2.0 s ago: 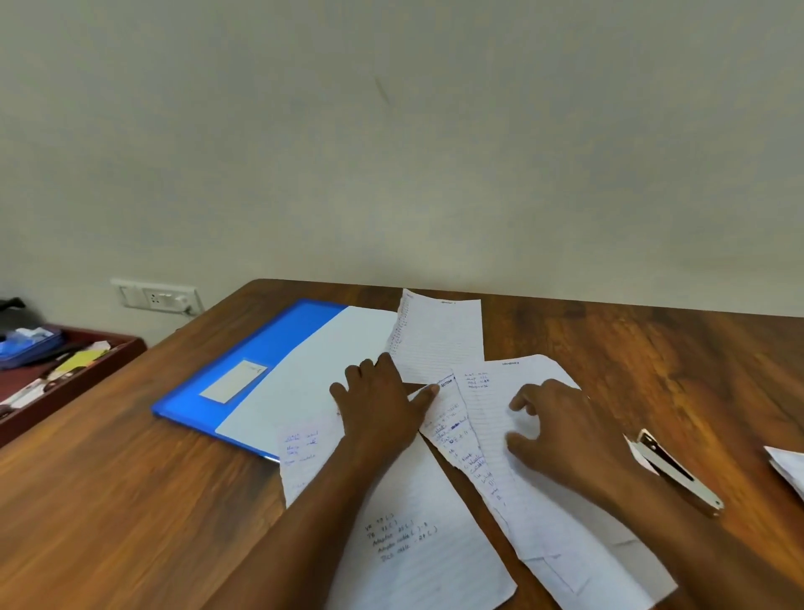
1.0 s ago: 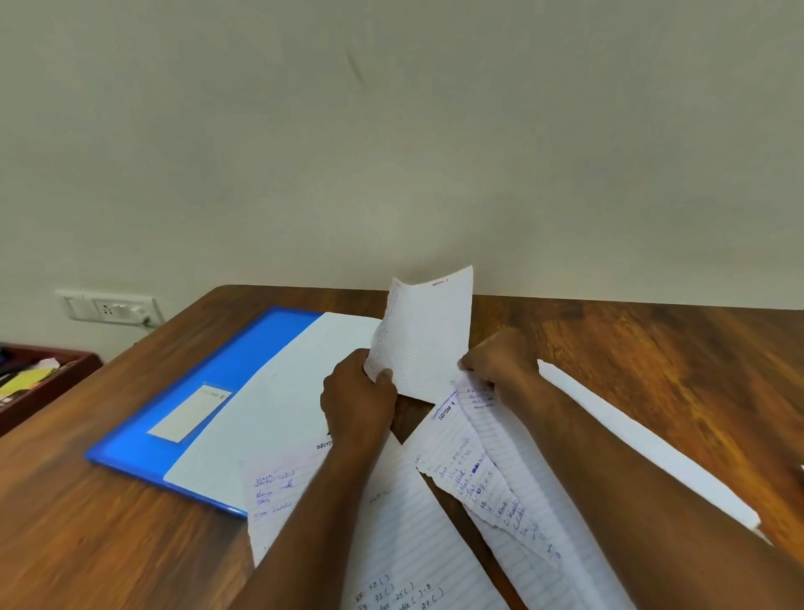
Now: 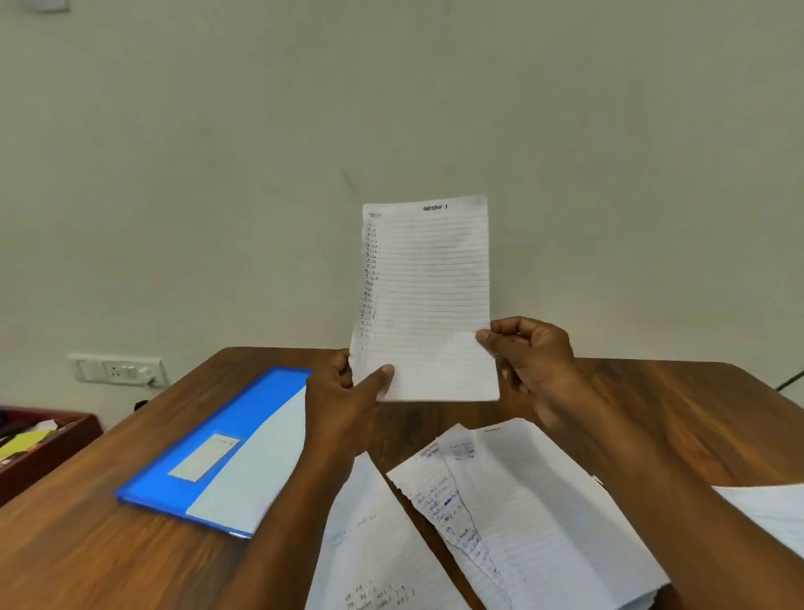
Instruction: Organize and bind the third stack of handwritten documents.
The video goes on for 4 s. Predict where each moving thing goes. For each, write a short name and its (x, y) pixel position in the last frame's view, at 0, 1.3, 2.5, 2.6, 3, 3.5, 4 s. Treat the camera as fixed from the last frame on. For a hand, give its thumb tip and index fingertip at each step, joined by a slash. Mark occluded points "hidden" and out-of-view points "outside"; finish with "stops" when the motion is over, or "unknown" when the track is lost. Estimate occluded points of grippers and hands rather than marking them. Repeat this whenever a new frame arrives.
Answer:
lined sheet headed Section 1: (425, 302) (471, 522) (478, 538) (480, 538) (472, 551) (440, 544) (431, 551)
lined sheet headed Section 2: (553, 516) (553, 516) (553, 516) (553, 516) (553, 516) (553, 516) (550, 533)
lined sheet headed Section 3: (371, 560) (371, 560) (352, 589) (351, 589) (352, 590) outside outside
left hand: (388, 364)/(369, 349) (429, 480)/(424, 451) (312, 478)/(279, 464) (312, 483)/(272, 471) (357, 427)/(351, 442) (384, 461)/(379, 448) (386, 465)/(380, 446)
right hand: (479, 336)/(483, 334) (499, 450)/(496, 441) (497, 460)/(488, 440) (497, 459)/(489, 440) (490, 468)/(484, 452) (509, 437)/(513, 435) (517, 458)/(534, 428)

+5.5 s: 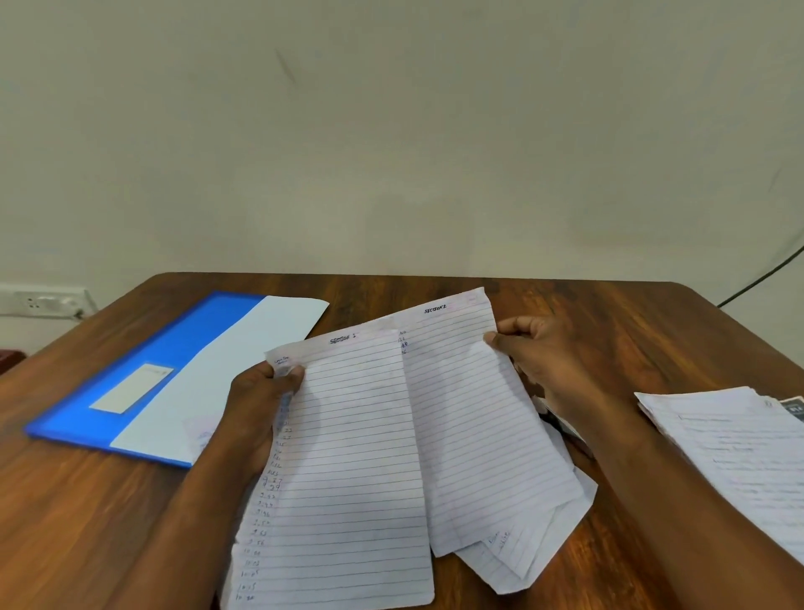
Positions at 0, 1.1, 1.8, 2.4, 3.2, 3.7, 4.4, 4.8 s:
lined sheet headed Section 1: (342, 465) (396, 449) (391, 436) (316, 401) (229, 401) (223, 402) (233, 417) (226, 442)
lined sheet headed Section 2: (475, 421) (472, 512) hidden hidden hidden hidden hidden hidden
lined sheet headed Section 3: (203, 434) (203, 434) (203, 434) (203, 434) (203, 434) (203, 434) (203, 434) (322, 505)
lined sheet headed Section 4: (521, 543) (521, 543) (521, 543) (521, 543) (449, 455) (468, 436) (525, 463) (525, 463)
left hand: (302, 363)/(305, 359) (327, 363)/(326, 349) (333, 359)/(332, 347) (257, 351)/(256, 345) (213, 356)/(217, 345) (204, 358)/(208, 352) (207, 365)/(216, 362) (208, 376)/(222, 371)
right hand: (487, 336)/(486, 334) (441, 352)/(432, 357) (421, 362)/(407, 354) (446, 391)/(461, 376) (451, 411)/(473, 384) (480, 401)/(488, 382) (338, 434)/(362, 394) (295, 424)/(319, 406)

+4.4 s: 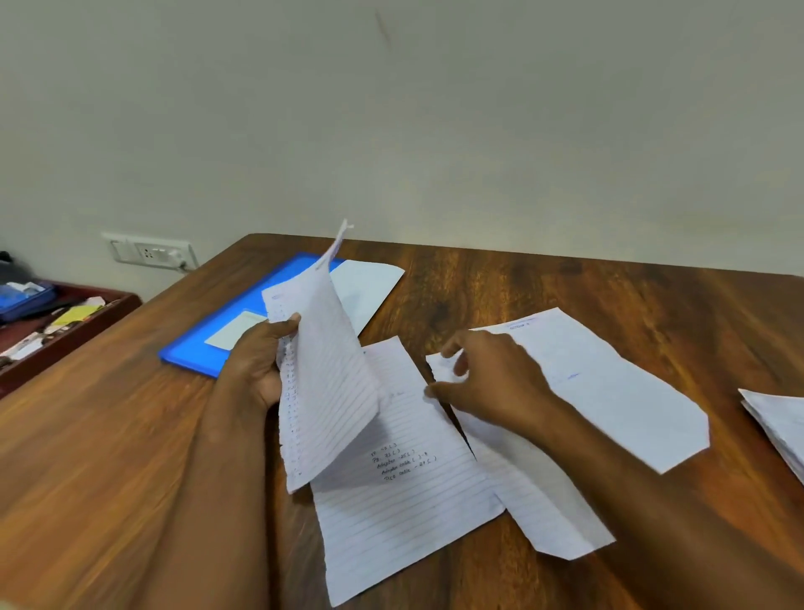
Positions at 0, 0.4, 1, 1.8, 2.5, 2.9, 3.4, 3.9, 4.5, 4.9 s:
lined sheet headed Section 1: (322, 365) (315, 385) (341, 387) (401, 411) (458, 407) (469, 403) (476, 391) (485, 391) (432, 375) (402, 370)
lined sheet headed Section 3: (396, 453) (384, 448) (413, 414) (526, 405) (598, 378) (606, 389) (603, 427) hidden hidden hidden
lined sheet headed Section 4: (590, 390) (590, 390) (590, 390) (590, 390) (590, 390) (590, 390) (590, 390) (590, 390) (590, 390) (569, 395)
left hand: (303, 315)/(309, 314) (304, 325)/(313, 322) (320, 329)/(325, 324) (382, 325)/(378, 321) (423, 325)/(428, 309) (426, 327)/(430, 309) (426, 325)/(425, 302) (435, 330)/(402, 301) (405, 323)/(398, 313) (370, 324)/(362, 318)
right hand: (420, 390)/(442, 357) (377, 377)/(400, 363) (445, 344)/(453, 334) (525, 347)/(523, 339) (537, 299)/(526, 302) (529, 304)/(518, 309) (544, 281)/(508, 302) (512, 314)/(509, 303) (539, 317)/(544, 319) (570, 360)/(599, 348)

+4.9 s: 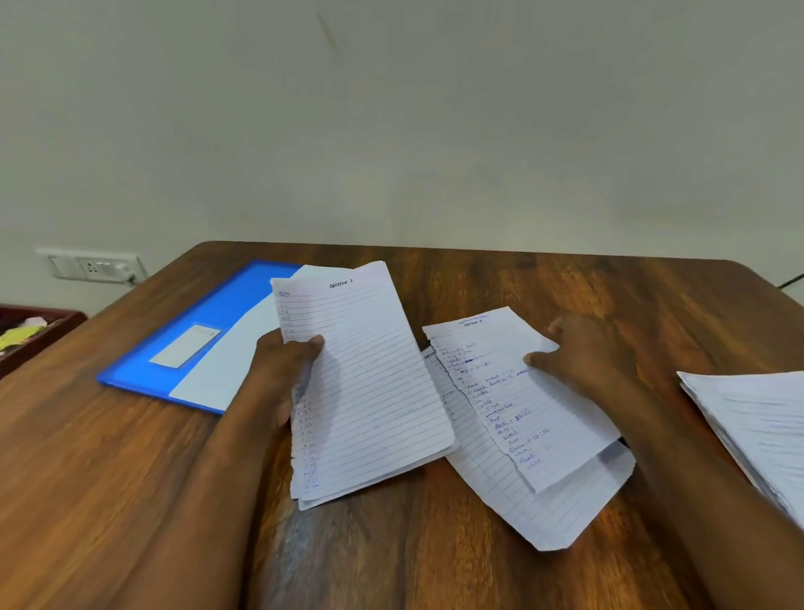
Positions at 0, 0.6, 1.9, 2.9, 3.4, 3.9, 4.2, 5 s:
lined sheet headed Section 1: (359, 377) (370, 387) (396, 388) (417, 391) (419, 388) (384, 374) (354, 381) (352, 387)
lined sheet headed Section 4: (518, 392) (513, 406) (489, 366) hidden hidden hidden hidden hidden
lined sheet headed Section 5: (515, 484) (515, 484) (515, 484) (515, 484) (515, 484) (515, 484) (515, 484) (516, 433)
left hand: (323, 333)/(315, 327) (333, 341)/(327, 334) (358, 338)/(355, 326) (390, 350)/(386, 324) (398, 355)/(390, 323) (348, 348)/(345, 328) (320, 349)/(309, 330) (316, 354)/(302, 337)
right hand: (522, 356)/(549, 343) (519, 348)/(525, 343) (493, 318)/(488, 317) (454, 310)/(443, 342) (449, 335)/(445, 320) (425, 376)/(426, 353) (448, 358)/(452, 346) (483, 388)/(501, 369)

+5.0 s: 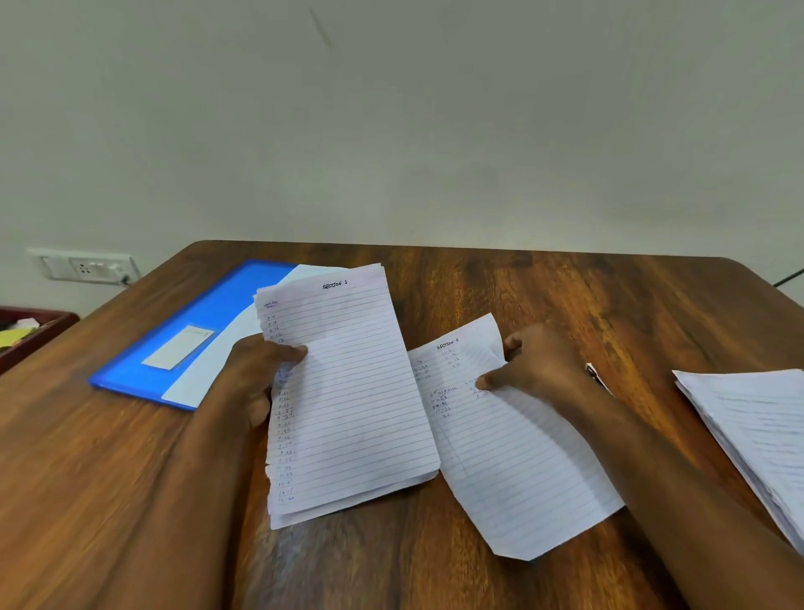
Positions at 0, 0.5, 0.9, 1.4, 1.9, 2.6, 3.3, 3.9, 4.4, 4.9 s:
lined sheet headed Section 1: (347, 387) (351, 386) (362, 388) (405, 416) (423, 416) (425, 395) (438, 360) (428, 321) (427, 301) (425, 308)
lined sheet headed Section 5: (509, 434) (502, 387) (497, 356) (504, 350) (460, 267) (452, 238) (438, 183) hidden hidden hidden
left hand: (310, 355)/(297, 337) (314, 350)/(303, 336) (329, 348)/(324, 330) (382, 340)/(374, 313) (384, 346)/(377, 319) (383, 343)/(362, 305) (402, 326)/(397, 302) (397, 315)/(390, 291) (397, 319)/(375, 297) (408, 331)/(393, 309)
right hand: (478, 388)/(497, 369) (498, 341)/(502, 328) (505, 307)/(507, 296) (497, 298)/(491, 291) (487, 324)/(460, 319) (448, 334)/(454, 318) (456, 298)/(471, 274) (474, 269)/(492, 246) (453, 302)/(465, 281) (446, 319)/(457, 295)

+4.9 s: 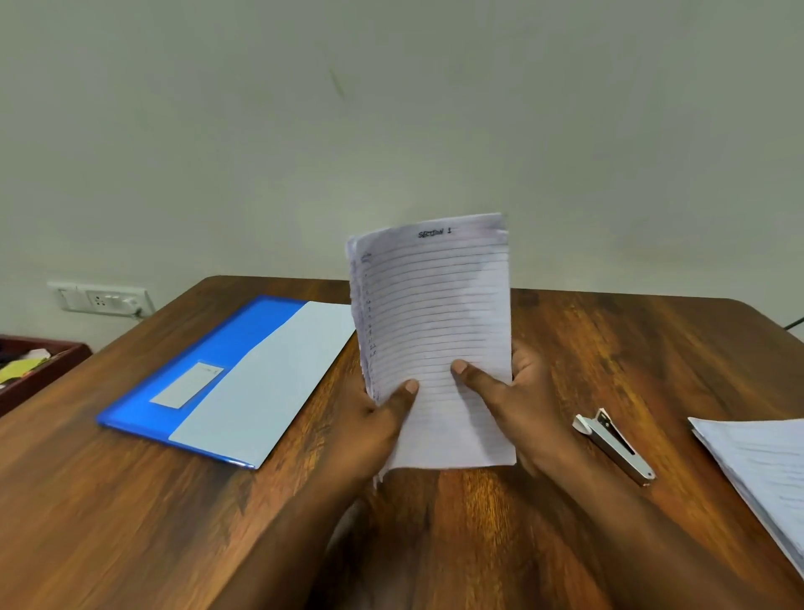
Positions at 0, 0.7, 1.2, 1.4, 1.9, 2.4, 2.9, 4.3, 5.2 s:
lined sheet headed Section 1: (436, 352) (487, 466) (457, 499) (453, 502) (452, 529) (449, 543) (454, 564) (453, 585) (452, 577)
small white and metal stapler: (617, 447) (617, 447) (617, 447) (617, 447) (617, 447) (617, 447) (616, 449) (519, 431) (512, 424)
left hand: (419, 375)/(405, 352) (443, 474)/(465, 431) (409, 376)/(405, 339) (410, 379)/(409, 348) (426, 396)/(428, 364) (430, 409)/(435, 402) (450, 429)/(449, 417) (464, 441)/(465, 430) (461, 437)/(463, 428)
right hand: (457, 363)/(467, 339) (506, 349)/(498, 316) (473, 385)/(462, 357) (471, 394)/(452, 361) (472, 395)/(454, 374) (490, 390)/(487, 383) (587, 458)/(619, 426) (510, 441)/(489, 421) (498, 428)/(483, 414)

